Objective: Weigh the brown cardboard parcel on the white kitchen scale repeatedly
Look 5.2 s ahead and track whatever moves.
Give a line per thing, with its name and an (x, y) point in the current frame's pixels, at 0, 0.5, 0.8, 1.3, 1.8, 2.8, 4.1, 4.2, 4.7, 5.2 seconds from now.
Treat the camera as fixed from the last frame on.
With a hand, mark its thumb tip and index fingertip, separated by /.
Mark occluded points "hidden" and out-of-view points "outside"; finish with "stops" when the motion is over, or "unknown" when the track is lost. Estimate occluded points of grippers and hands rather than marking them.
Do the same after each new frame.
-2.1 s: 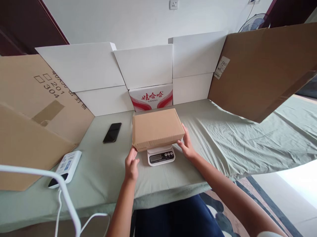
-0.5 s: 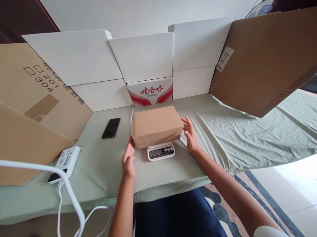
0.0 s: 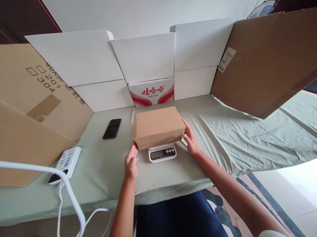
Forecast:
small brown cardboard parcel: (159, 127) (157, 107) (156, 113) (156, 113) (156, 113) (158, 127) (158, 128) (158, 128) (155, 111) (154, 114)
left hand: (138, 157)/(136, 142) (142, 129)/(140, 116) (143, 130)/(142, 119) (127, 130)/(121, 119) (134, 128)/(130, 118) (139, 155)/(135, 140) (138, 157)/(132, 140) (138, 157)/(132, 140) (137, 139)/(131, 123) (140, 130)/(138, 119)
right hand: (184, 135)/(182, 121) (176, 111)/(176, 101) (173, 113)/(173, 106) (187, 109)/(190, 104) (179, 111)/(178, 106) (180, 135)/(181, 119) (183, 135)/(184, 120) (183, 135)/(183, 120) (179, 119)/(180, 106) (171, 114)/(172, 106)

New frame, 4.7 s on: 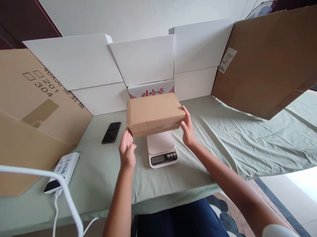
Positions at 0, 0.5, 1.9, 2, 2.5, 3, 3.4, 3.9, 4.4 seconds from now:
small brown cardboard parcel: (155, 115) (154, 117) (155, 116) (155, 115) (160, 130) (160, 131) (159, 131) (159, 131) (159, 128)
left hand: (136, 144)/(130, 127) (140, 134)/(137, 122) (141, 133)/(139, 122) (140, 133)/(137, 121) (140, 161)/(136, 144) (135, 159)/(131, 143) (128, 161)/(123, 144) (136, 161)/(135, 146) (136, 152)/(135, 141)
right hand: (181, 123)/(181, 108) (172, 116)/(172, 109) (170, 120)/(172, 110) (170, 120)/(173, 109) (181, 145)/(186, 127) (185, 141)/(188, 125) (196, 132)/(200, 120) (186, 139)/(182, 124) (184, 137)/(186, 121)

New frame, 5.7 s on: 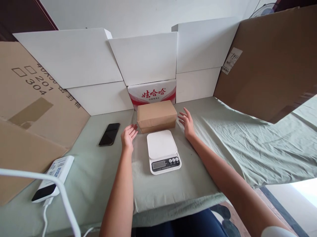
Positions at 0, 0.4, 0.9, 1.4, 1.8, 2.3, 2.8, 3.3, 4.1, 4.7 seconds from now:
small brown cardboard parcel: (157, 117) (157, 117) (158, 113) (163, 131) (162, 134) (163, 134) (163, 134) (161, 133) (156, 118) (156, 118)
left hand: (129, 129)/(133, 125) (141, 130)/(140, 122) (143, 136)/(136, 123) (144, 162)/(137, 146) (145, 162)/(136, 147) (144, 162)/(133, 147) (143, 161)/(134, 146) (142, 160)/(136, 147) (139, 133)/(130, 123) (135, 129)/(133, 123)
right hand: (184, 115)/(183, 109) (173, 120)/(175, 110) (177, 126)/(182, 110) (187, 147)/(191, 128) (186, 147)/(189, 129) (190, 144)/(193, 127) (190, 145)/(191, 128) (187, 143)/(189, 125) (177, 118)/(180, 108) (175, 120)/(176, 111)

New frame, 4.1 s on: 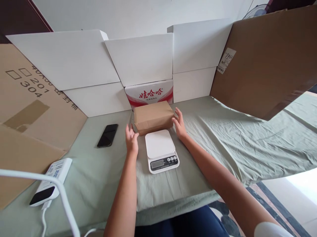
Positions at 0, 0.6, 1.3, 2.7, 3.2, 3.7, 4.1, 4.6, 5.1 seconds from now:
small brown cardboard parcel: (154, 118) (153, 118) (151, 113) (157, 134) (157, 133) (157, 134) (154, 109) (154, 118) (154, 118)
left hand: (137, 133)/(128, 123) (133, 129)/(131, 123) (133, 131)/(134, 123) (136, 160)/(130, 144) (130, 159)/(124, 144) (134, 159)/(133, 145) (132, 129)/(132, 120) (137, 127)/(137, 123) (118, 130)/(116, 123)
right hand: (174, 117)/(176, 108) (172, 120)/(173, 111) (171, 124)/(174, 109) (185, 143)/(185, 127) (188, 140)/(186, 126) (185, 142)/(184, 126) (179, 119)/(179, 105) (172, 119)/(172, 109) (177, 119)/(179, 109)

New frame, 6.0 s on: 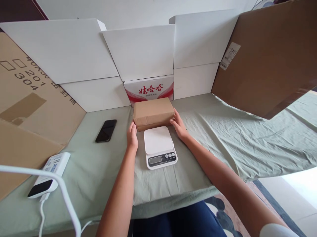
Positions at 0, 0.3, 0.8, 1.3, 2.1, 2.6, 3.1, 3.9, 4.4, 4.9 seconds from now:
small brown cardboard parcel: (154, 114) (156, 109) (161, 129) (158, 129) (157, 118) (153, 113) (153, 113) (153, 113) (154, 113) (158, 128)
left hand: (134, 123)/(136, 118) (135, 125)/(135, 116) (134, 157)/(134, 140) (132, 154)/(131, 140) (127, 141)/(131, 131) (130, 123)/(133, 120) (108, 127)/(114, 120) (127, 123)/(134, 120) (131, 132)/(132, 124) (130, 153)/(132, 140)
right hand: (171, 119)/(173, 107) (175, 120)/(180, 105) (184, 143)/(189, 124) (183, 143)/(188, 124) (180, 130)/(184, 113) (172, 115)/(174, 106) (188, 111)/(192, 104) (170, 118)/(170, 107) (173, 125)/(178, 109) (180, 139)/(183, 123)

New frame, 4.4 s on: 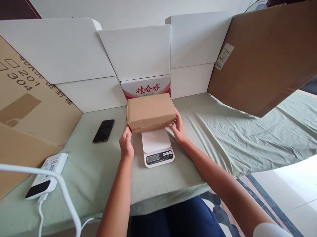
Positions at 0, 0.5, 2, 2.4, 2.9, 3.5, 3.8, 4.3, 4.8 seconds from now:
small brown cardboard parcel: (151, 113) (155, 127) (152, 112) (152, 112) (151, 112) (151, 111) (155, 122) (156, 128) (156, 128)
left hand: (128, 131)/(129, 123) (129, 152)/(130, 139) (124, 134)/(128, 126) (131, 121)/(135, 122) (114, 124)/(121, 119) (130, 132)/(129, 124) (130, 147)/(131, 136) (130, 153)/(131, 142) (109, 158)/(112, 144)
right hand: (170, 124)/(174, 109) (177, 137)/(180, 121) (175, 123)/(179, 107) (168, 116)/(170, 106) (177, 112)/(179, 105) (172, 123)/(175, 107) (177, 135)/(181, 119) (179, 140)/(182, 123) (199, 132)/(204, 120)

